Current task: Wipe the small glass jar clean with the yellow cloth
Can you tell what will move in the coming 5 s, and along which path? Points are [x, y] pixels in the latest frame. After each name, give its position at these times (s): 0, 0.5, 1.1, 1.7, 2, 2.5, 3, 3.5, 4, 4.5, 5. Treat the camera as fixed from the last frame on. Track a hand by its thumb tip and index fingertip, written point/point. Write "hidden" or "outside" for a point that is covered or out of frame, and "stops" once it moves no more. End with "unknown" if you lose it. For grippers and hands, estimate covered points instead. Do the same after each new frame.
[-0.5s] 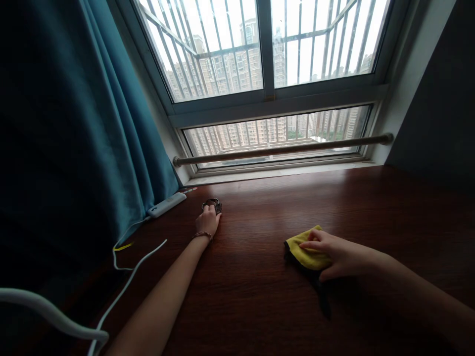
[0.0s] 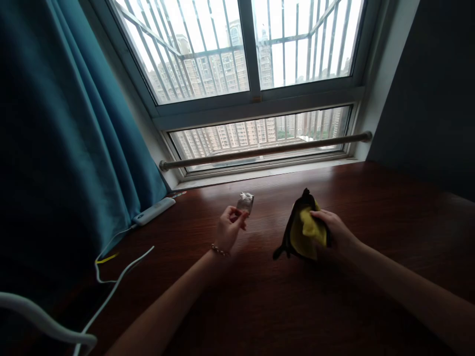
yellow cloth with black trim: [306, 229] [305, 218] [297, 233] [295, 239] [295, 240] [293, 233] [298, 247] [295, 253] [295, 258] [298, 260] [300, 257]
small glass jar: [245, 205] [250, 211] [256, 216] [285, 215] [288, 218] [282, 220] [301, 227] [298, 234] [293, 233] [297, 229] [298, 234]
left hand: [247, 214]/[240, 216] [252, 229]/[249, 228] [258, 238]/[256, 235] [289, 233]/[283, 234] [281, 236]/[286, 233] [284, 237]/[288, 234] [296, 248]/[305, 232] [302, 259]/[291, 219] [288, 231]/[294, 226] [305, 254]/[290, 213] [306, 259]/[296, 223]
right hand: [308, 216]/[305, 215] [318, 209]/[315, 202] [319, 212]/[322, 215] [306, 219]/[302, 210] [296, 230]/[297, 226] [304, 223]/[302, 222] [304, 229]/[302, 229] [300, 233]/[297, 231] [298, 232]/[298, 234] [302, 227]/[301, 236] [301, 232]/[302, 239]

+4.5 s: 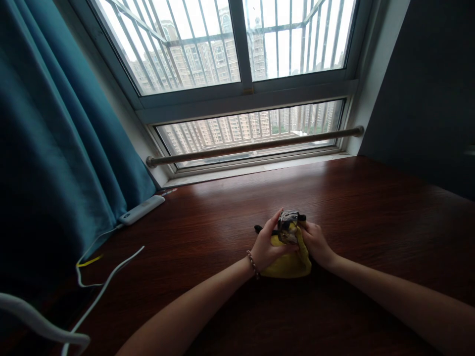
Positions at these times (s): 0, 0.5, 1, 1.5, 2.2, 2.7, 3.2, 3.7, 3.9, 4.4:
left hand: [296, 250]/[282, 210] [298, 256]/[288, 219] [295, 254]/[285, 218] [297, 255]/[280, 212] [279, 225]/[285, 218] [291, 239]/[288, 219] [289, 243]/[293, 227] [278, 228]/[285, 230] [283, 232]/[288, 229] [290, 243]/[286, 222]

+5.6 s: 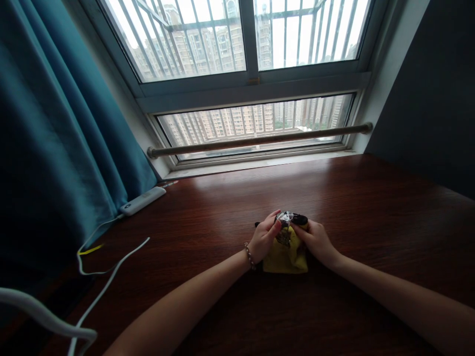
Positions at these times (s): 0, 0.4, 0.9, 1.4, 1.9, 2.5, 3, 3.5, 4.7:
yellow cloth with black trim: [288, 252] [290, 253] [287, 250] [289, 253] [287, 250] [291, 249] [293, 255] [295, 242] [290, 249]
left hand: [281, 222]/[290, 223] [297, 248]/[287, 208] [277, 218]/[287, 210] [294, 241]/[289, 213] [277, 216]/[285, 226] [286, 230]/[281, 205] [281, 224]/[284, 225] [270, 211]/[287, 225] [276, 212]/[289, 221]
right hand: [292, 224]/[294, 230] [295, 222]/[298, 234] [291, 226]/[292, 227] [296, 219]/[300, 235] [292, 222]/[296, 232] [298, 217]/[298, 226] [294, 227]/[294, 231] [306, 222]/[308, 208] [282, 248]/[280, 230]

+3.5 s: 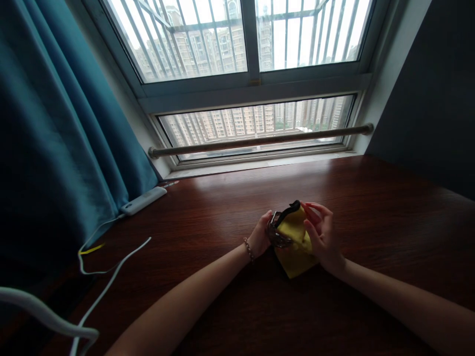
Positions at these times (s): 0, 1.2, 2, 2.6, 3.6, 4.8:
yellow cloth with black trim: [295, 242] [290, 249] [290, 247] [290, 247] [293, 246] [283, 227]
small glass jar: [278, 229] [279, 232] [278, 231] [278, 230] [284, 222] [267, 214]
left hand: [271, 212]/[288, 226] [276, 213]/[289, 221] [276, 212]/[289, 220] [272, 211]/[288, 217] [291, 238]/[274, 210] [260, 206]/[277, 206]
right hand: [307, 223]/[309, 208] [283, 249]/[281, 230] [285, 249]/[290, 247] [289, 244]/[280, 242] [287, 238]/[293, 217] [282, 258]/[270, 242]

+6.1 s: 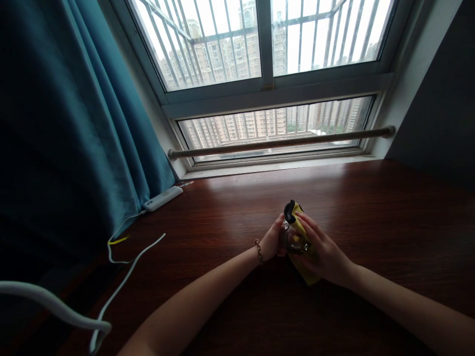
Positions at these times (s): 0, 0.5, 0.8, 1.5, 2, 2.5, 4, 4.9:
yellow cloth with black trim: [301, 242] [295, 234] [296, 232] [298, 236] [301, 243] [308, 246] [302, 246] [299, 240]
small glass jar: [294, 236] [283, 224] [278, 218] [286, 236] [273, 216] [297, 247] [275, 213] [278, 214]
left hand: [281, 213]/[295, 240] [276, 210]/[301, 222] [270, 208]/[289, 213] [277, 212]/[293, 241] [268, 208]/[287, 223] [288, 220]/[294, 248] [268, 207]/[272, 211] [285, 216]/[276, 211]
right hand: [299, 252]/[297, 221] [300, 259]/[282, 250] [299, 254]/[283, 239] [304, 246]/[290, 225] [302, 251]/[293, 224] [310, 245]/[303, 222] [300, 253]/[295, 227] [293, 264]/[289, 227]

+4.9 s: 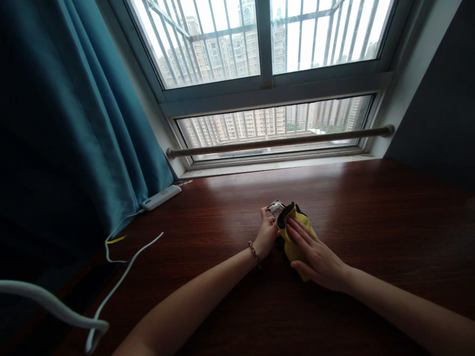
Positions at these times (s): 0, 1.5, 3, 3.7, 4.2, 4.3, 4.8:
yellow cloth with black trim: [297, 239] [324, 243] [304, 239] hidden hidden hidden outside
left hand: [283, 215]/[274, 210] [267, 209]/[285, 218] [253, 206]/[271, 210] [255, 206]/[273, 209] [258, 206]/[275, 212] [258, 206]/[276, 213] [265, 205]/[277, 209]
right hand: [291, 263]/[287, 226] [354, 218]/[353, 213] [290, 260]/[293, 232] unknown

